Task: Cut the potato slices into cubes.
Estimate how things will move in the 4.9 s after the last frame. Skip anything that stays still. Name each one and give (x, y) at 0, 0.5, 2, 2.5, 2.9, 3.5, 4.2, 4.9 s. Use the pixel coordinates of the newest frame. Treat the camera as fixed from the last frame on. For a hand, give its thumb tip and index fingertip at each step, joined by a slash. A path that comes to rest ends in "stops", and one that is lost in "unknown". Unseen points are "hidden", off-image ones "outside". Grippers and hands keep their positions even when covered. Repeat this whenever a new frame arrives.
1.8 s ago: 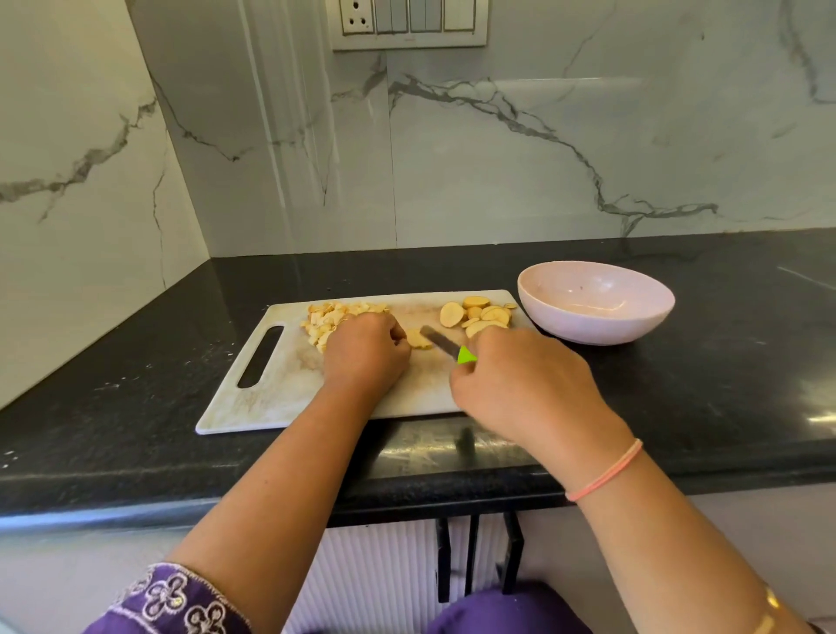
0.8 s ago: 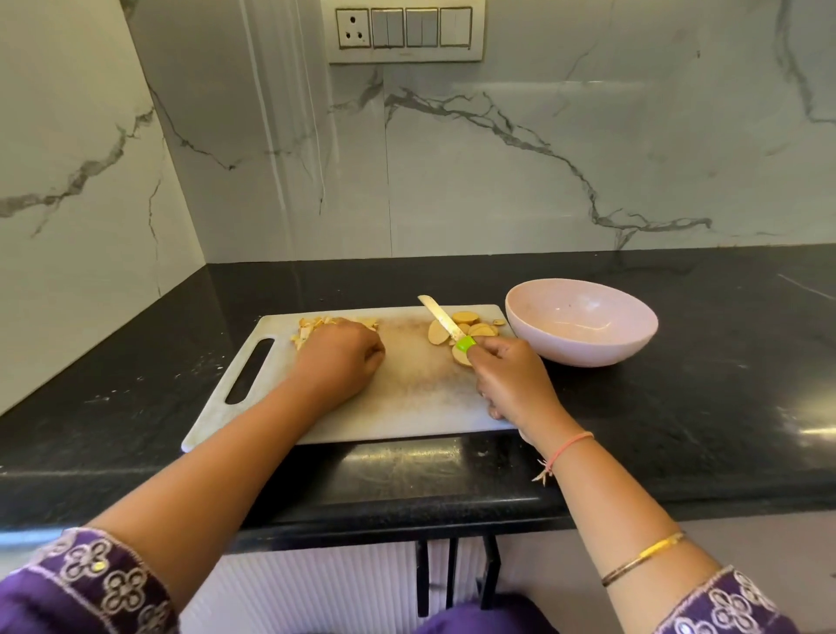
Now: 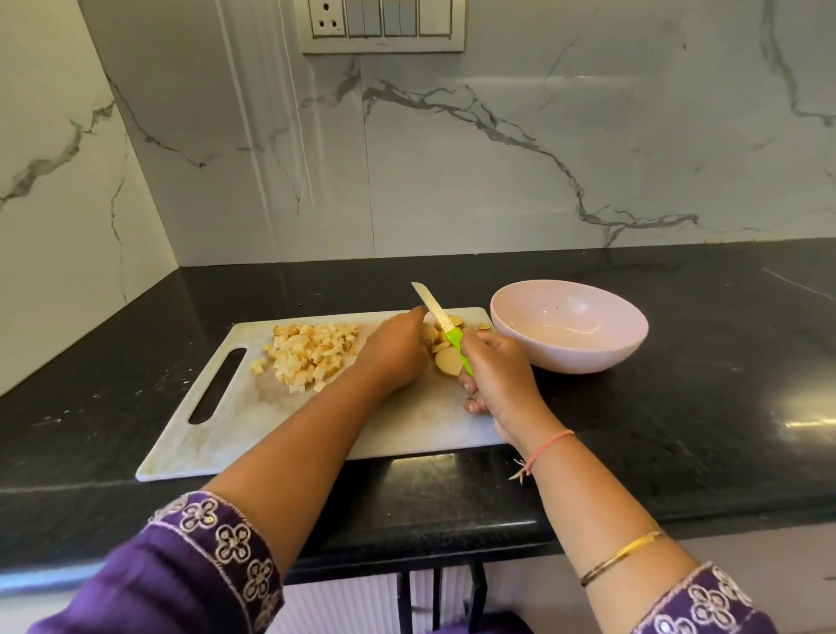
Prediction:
green-handled knife: (453, 335) (457, 334) (413, 389) (414, 361) (403, 367) (426, 400) (438, 372) (414, 386)
oval potato slice: (430, 333) hidden (396, 361) (396, 362) (392, 355) (392, 363) stops
left hand: (425, 336)/(424, 301) (405, 351)/(416, 345) (393, 359)/(381, 314) (390, 358)/(376, 304) (390, 351)/(370, 296) (386, 359)/(369, 306) (398, 360)/(382, 288) (387, 358)/(388, 373)
right hand: (464, 341)/(459, 356) (466, 337)/(452, 350) (406, 401)/(416, 410) (411, 362)/(422, 375) (398, 380)/(406, 385) (415, 394)/(433, 408) (432, 366)/(440, 387) (404, 398)/(414, 409)

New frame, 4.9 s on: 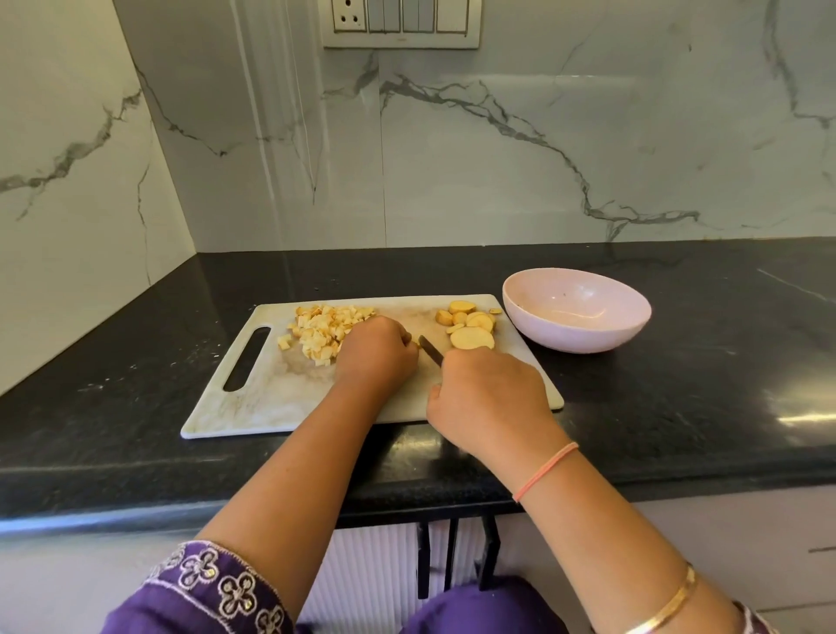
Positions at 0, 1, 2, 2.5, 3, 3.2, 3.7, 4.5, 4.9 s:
green-handled knife: (440, 359) (432, 357) (479, 317) stops
left hand: (408, 339)/(409, 353) (398, 333)/(387, 296) (410, 335)/(396, 304) (428, 329)/(433, 328) (375, 327)/(386, 335) (398, 305)/(405, 296) (446, 312)/(450, 302) (442, 319)/(441, 302) (441, 320)/(453, 311)
right hand: (431, 370)/(440, 381) (425, 363)/(433, 369) (486, 322)/(470, 305) (490, 326)/(473, 305) (491, 328)/(473, 317) (487, 326)/(474, 313) (486, 323)/(472, 322) (487, 324)/(471, 311) (486, 321)/(468, 306)

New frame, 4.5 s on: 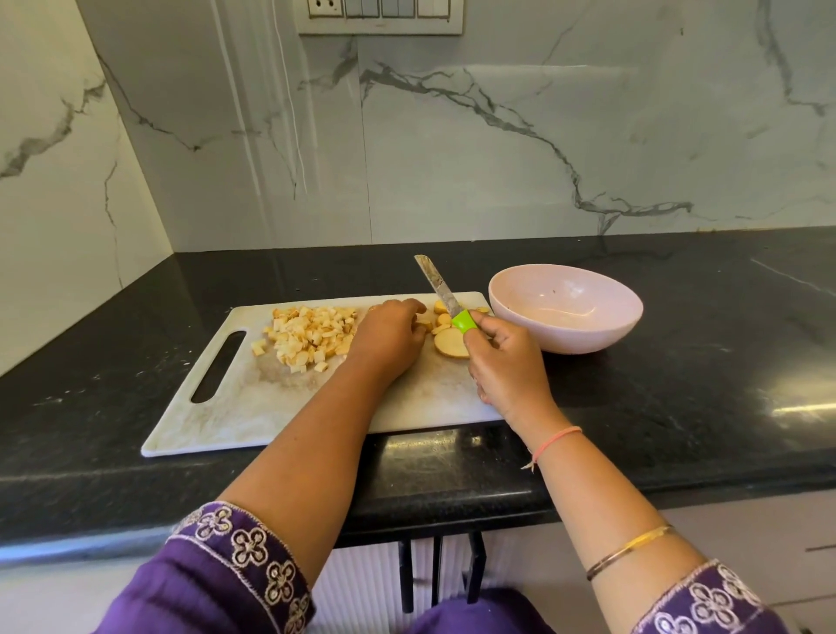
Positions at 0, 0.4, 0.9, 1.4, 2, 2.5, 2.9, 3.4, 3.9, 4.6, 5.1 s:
green-handled knife: (462, 320) (458, 318) (459, 320) (448, 321) (436, 332) (421, 334) (425, 362) (425, 338) (412, 341) (451, 351) (445, 356)
small potato slice with skin: (426, 319) (428, 323) (397, 325) (396, 329) (399, 331) (396, 328) (395, 331) (400, 331) (393, 328) (395, 333) (399, 326)
left hand: (421, 319)/(421, 301) (420, 320)/(433, 309) (401, 315)/(394, 307) (396, 326)/(390, 305) (392, 330)/(385, 295) (386, 325)/(378, 292) (388, 327)/(377, 297) (382, 333)/(379, 298) (381, 325)/(373, 289) (402, 327)/(383, 295) (386, 324)/(384, 282)
right hand: (465, 324)/(447, 311) (463, 321)/(445, 305) (460, 325)/(444, 319) (452, 326)/(444, 337) (430, 330)/(438, 346) (419, 337)/(433, 347) (416, 370)/(435, 387) (420, 339)/(436, 363) (404, 341)/(413, 349) (448, 346)/(450, 358) (435, 345)/(443, 366)

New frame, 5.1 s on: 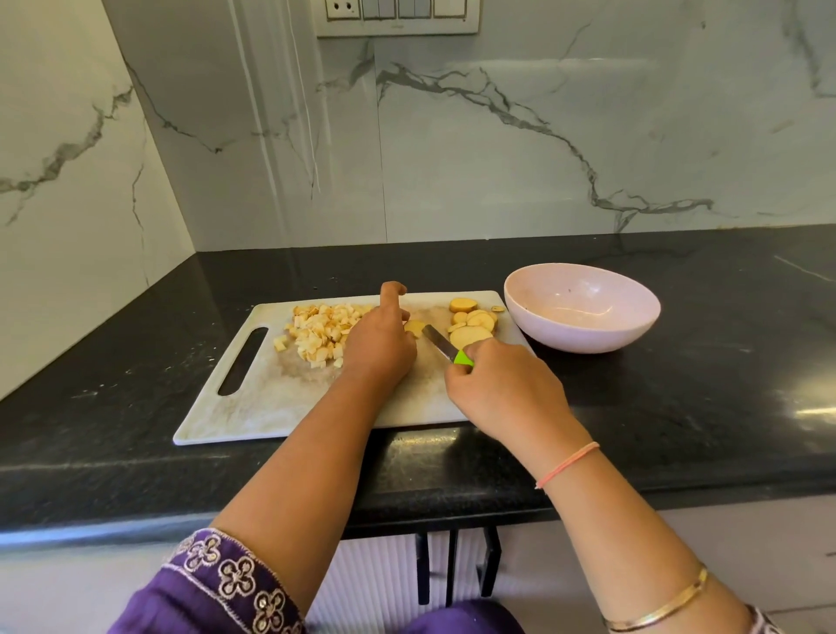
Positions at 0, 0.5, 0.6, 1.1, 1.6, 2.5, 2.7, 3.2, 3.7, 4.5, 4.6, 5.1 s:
green-handled knife: (461, 358) (463, 357) (462, 357) (440, 343) (425, 339) (467, 331) (465, 324) (469, 322) (475, 320) (484, 316) stops
small potato slice with skin: (415, 328) (415, 331) (417, 327) (416, 332) (411, 333) (420, 336) (425, 336) (398, 335) hidden hidden hidden hidden
left hand: (402, 325)/(400, 285) (407, 330)/(401, 286) (408, 327)/(405, 284) (407, 330)/(408, 320) (399, 329)/(408, 325) (406, 327)/(415, 315) (414, 331)/(427, 315) (373, 316)/(384, 314) (368, 321)/(382, 308) (474, 340)/(465, 315) (474, 342)/(467, 312) (451, 325)/(461, 316)
right hand: (451, 347)/(459, 368) (456, 349)/(462, 360) (453, 351)/(460, 365) (435, 339)/(444, 360) (424, 349)/(435, 356) (467, 332)/(462, 317) (469, 329)/(455, 323) (472, 327)/(453, 328) (478, 325)/(461, 326) (487, 322)/(470, 334) stops

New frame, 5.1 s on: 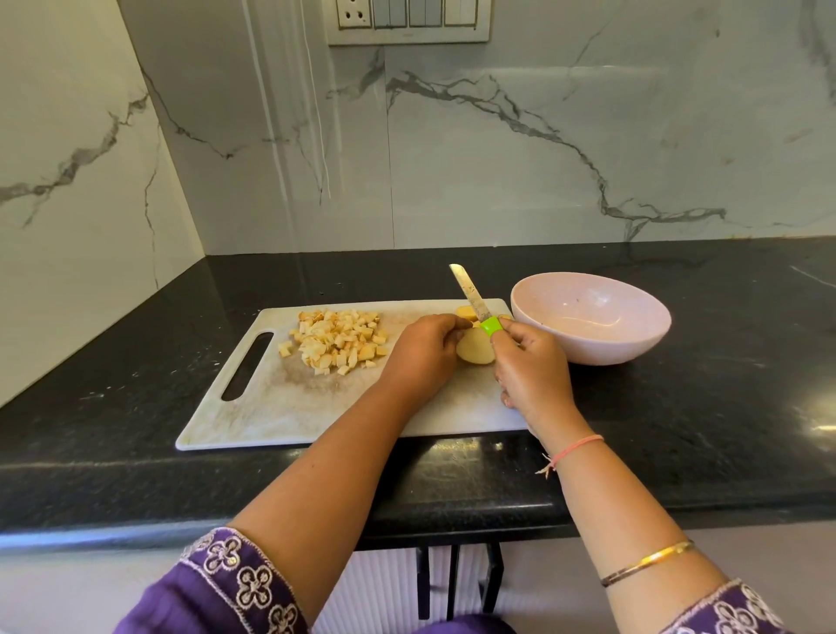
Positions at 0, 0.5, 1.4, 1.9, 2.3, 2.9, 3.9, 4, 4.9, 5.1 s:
green-handled knife: (490, 324) (489, 324) (472, 334) (463, 358) (445, 366) (431, 355) (482, 369) (481, 364) (465, 372) (452, 368)
small potato slice: hidden (452, 331) (426, 350) stops
left hand: (458, 330)/(469, 321) (449, 336)/(467, 309) (419, 342)/(430, 326) (424, 349)/(426, 333) (416, 346)/(420, 329) (411, 347)/(419, 331) (425, 346)/(427, 313) (437, 341)/(426, 309) (424, 344)/(419, 322) (418, 345)/(418, 325)
right hand: (491, 326)/(474, 335) (490, 328)/(473, 331) (470, 335)/(463, 328) (455, 352)/(464, 376) (439, 360)/(443, 368) (429, 371)/(430, 373) (476, 360)/(493, 389) (477, 357)/(493, 387) (458, 366)/(468, 388) (449, 361)/(458, 383)

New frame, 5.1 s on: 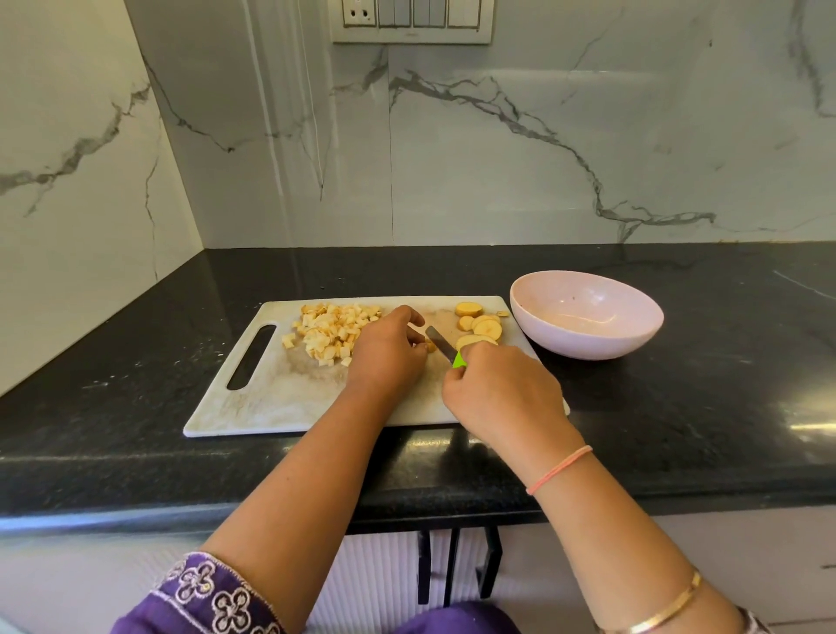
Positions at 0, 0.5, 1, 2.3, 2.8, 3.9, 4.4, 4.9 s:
green-handled knife: (457, 359) (452, 356) (457, 363) (489, 335) (495, 332) (503, 329) stops
left hand: (421, 339)/(421, 319) (422, 339)/(421, 319) (421, 337)/(420, 318) (400, 326)/(406, 316) (383, 320)/(394, 308) (466, 317)/(469, 305) (467, 321)/(464, 309) (448, 318)/(445, 311)
right hand: (454, 353)/(463, 374) (450, 355)/(459, 366) (450, 362)/(457, 367) (495, 338)/(483, 337) (502, 336)/(499, 347) (510, 337)/(502, 347) stops

